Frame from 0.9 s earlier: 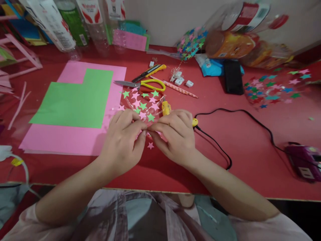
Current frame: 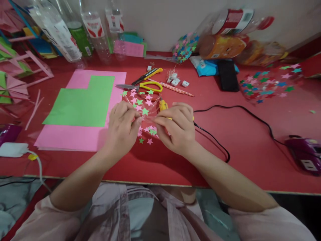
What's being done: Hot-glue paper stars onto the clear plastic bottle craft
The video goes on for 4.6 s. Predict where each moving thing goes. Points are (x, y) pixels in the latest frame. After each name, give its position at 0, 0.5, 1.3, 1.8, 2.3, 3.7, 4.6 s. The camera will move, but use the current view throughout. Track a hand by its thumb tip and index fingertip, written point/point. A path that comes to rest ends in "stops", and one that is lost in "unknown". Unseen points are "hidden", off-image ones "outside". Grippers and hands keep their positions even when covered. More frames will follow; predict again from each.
clear plastic bottle craft with stars: (142, 108) (143, 107) (143, 111) (135, 115) (133, 114) (138, 112) (140, 105)
left hand: (140, 116)/(139, 121) (142, 118)/(140, 121) (137, 116)/(137, 123) (124, 107)/(126, 118) (127, 108)/(128, 119) (128, 96)/(120, 86) (126, 82)/(127, 85)
right hand: (157, 122)/(150, 122) (159, 121)/(153, 121) (157, 125)/(153, 124) (138, 130)/(139, 125) (141, 125)/(143, 129) (151, 127)/(143, 115) (154, 122)/(146, 107)

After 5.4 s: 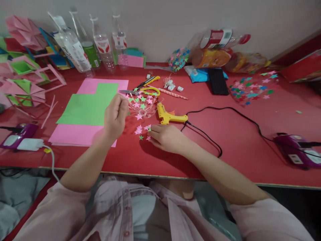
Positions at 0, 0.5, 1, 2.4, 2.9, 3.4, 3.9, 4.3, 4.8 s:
yellow hot glue gun: (168, 116) (168, 116) (168, 116) (181, 115) (170, 127) (170, 128) (170, 128) (170, 128) (173, 126)
small pink paper star: hidden hidden (152, 131) (136, 108) (140, 111) (140, 112) (141, 112) stops
left hand: (128, 99)/(125, 112) (130, 113)/(130, 123) (152, 129)/(148, 134) (134, 108)/(134, 114) (138, 112)/(138, 117) (138, 112)/(139, 118) (139, 112)/(140, 118) (139, 112)/(140, 118) (138, 115)/(141, 117)
right hand: (150, 138)/(152, 138) (147, 140)/(153, 141) (154, 133)/(155, 137) (170, 121)/(174, 120) (159, 133)/(166, 134) (159, 133)/(168, 134) (160, 133)/(168, 135) (159, 133)/(169, 135) (162, 128)/(170, 130)

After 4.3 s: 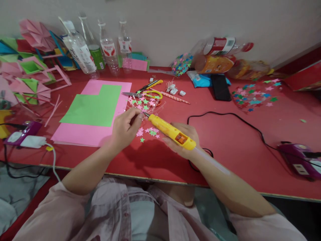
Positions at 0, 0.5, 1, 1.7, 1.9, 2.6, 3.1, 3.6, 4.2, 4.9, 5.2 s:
clear plastic bottle craft with stars: (143, 106) (143, 106) (143, 106) (143, 106) (143, 106) (147, 103) (146, 102) (147, 101) (149, 104) stops
yellow hot glue gun: (172, 132) (174, 130) (170, 119) (169, 115) stops
small pink paper star: (143, 114) (145, 114) (144, 116) (152, 127) (157, 122) (154, 122) (154, 121) (153, 119) stops
left hand: (141, 115)/(142, 120) (141, 117)/(143, 120) (140, 115)/(139, 120) (150, 128)/(146, 133) (146, 121)/(146, 124) (150, 124)/(152, 118) (150, 124)/(151, 120) (149, 121)/(150, 121) (150, 117)/(150, 119) (150, 116)/(149, 119) (152, 119)/(151, 120)
right hand: (161, 137)/(170, 139) (163, 131)/(172, 134) (178, 125)/(174, 118) (156, 129)/(154, 129) (160, 122)/(158, 124) (157, 121)/(158, 123) (157, 121)/(156, 122) (156, 117)/(156, 120) stops

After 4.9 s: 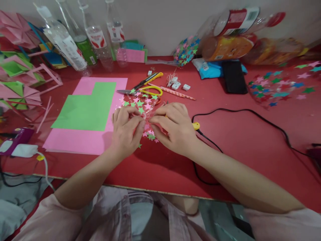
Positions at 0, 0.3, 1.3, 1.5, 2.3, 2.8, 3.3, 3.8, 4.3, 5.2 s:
left hand: (143, 120)/(144, 123) (147, 123)/(145, 124) (137, 116)/(139, 116) (132, 112)/(133, 115) (130, 110)/(131, 112) (131, 111)/(132, 111) (130, 112)/(134, 108) (126, 108)/(129, 106) (126, 108)/(124, 95) (127, 107)/(125, 94)
right hand: (152, 123)/(149, 123) (153, 122)/(151, 122) (150, 126)/(146, 123) (147, 127)/(141, 121) (142, 124)/(138, 120) (148, 127)/(142, 121) (138, 130)/(137, 112) (147, 122)/(142, 111) (166, 117)/(154, 105) (153, 139)/(154, 137)

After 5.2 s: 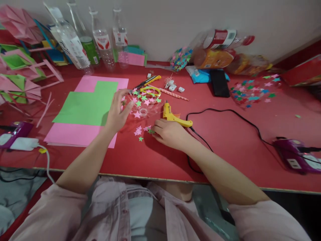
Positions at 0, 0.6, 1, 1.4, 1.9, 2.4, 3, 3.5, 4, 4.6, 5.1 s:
yellow hot glue gun: (172, 116) (172, 116) (172, 116) (172, 116) (172, 116) (172, 116) (169, 116) (167, 129) stops
small green paper star: (150, 131) (150, 131) (150, 131) (151, 136) (161, 133) (162, 136) (138, 109) (138, 109) (139, 112) stops
left hand: (133, 103)/(130, 91) (142, 115)/(146, 107) (142, 116)/(147, 114) (143, 117)/(148, 115) (155, 130)/(154, 134) (150, 131)/(151, 136) (131, 110)/(132, 114) (134, 110)/(135, 114) stops
right hand: (153, 134)/(154, 133) (151, 134)/(152, 135) (149, 139)/(152, 135) (149, 136)/(154, 138) (158, 135)/(157, 136) (162, 130)/(161, 132) (176, 122)/(174, 118) (159, 135)/(162, 129) (157, 134)/(165, 135) (158, 133)/(167, 135) (157, 134)/(167, 136)

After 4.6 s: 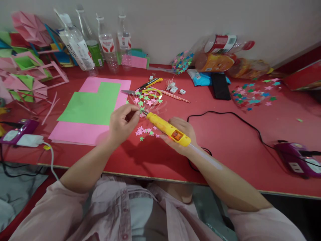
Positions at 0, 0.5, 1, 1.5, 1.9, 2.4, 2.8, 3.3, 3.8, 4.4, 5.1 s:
yellow hot glue gun: (169, 129) (169, 129) (171, 128) (174, 113) (165, 108) stops
small green paper star: (141, 111) (141, 111) (143, 112) (147, 115) (150, 120) (151, 124) (153, 117) (150, 118) (149, 120) (149, 118) (148, 116)
left hand: (138, 112)/(140, 115) (138, 112)/(140, 116) (139, 115)/(143, 117) (142, 116)/(142, 119) (147, 120)/(146, 122) (149, 123)/(148, 127) (144, 118)/(146, 111) (145, 119)/(148, 115) (145, 119)/(148, 116) stops
right hand: (159, 133)/(168, 135) (159, 133)/(168, 136) (161, 131)/(171, 134) (176, 121)/(175, 116) (167, 119)/(166, 116) (154, 127)/(154, 129) (155, 118)/(156, 118) (152, 119)/(154, 121) (153, 118)/(152, 120) (151, 117)/(151, 118) (156, 114)/(153, 115)

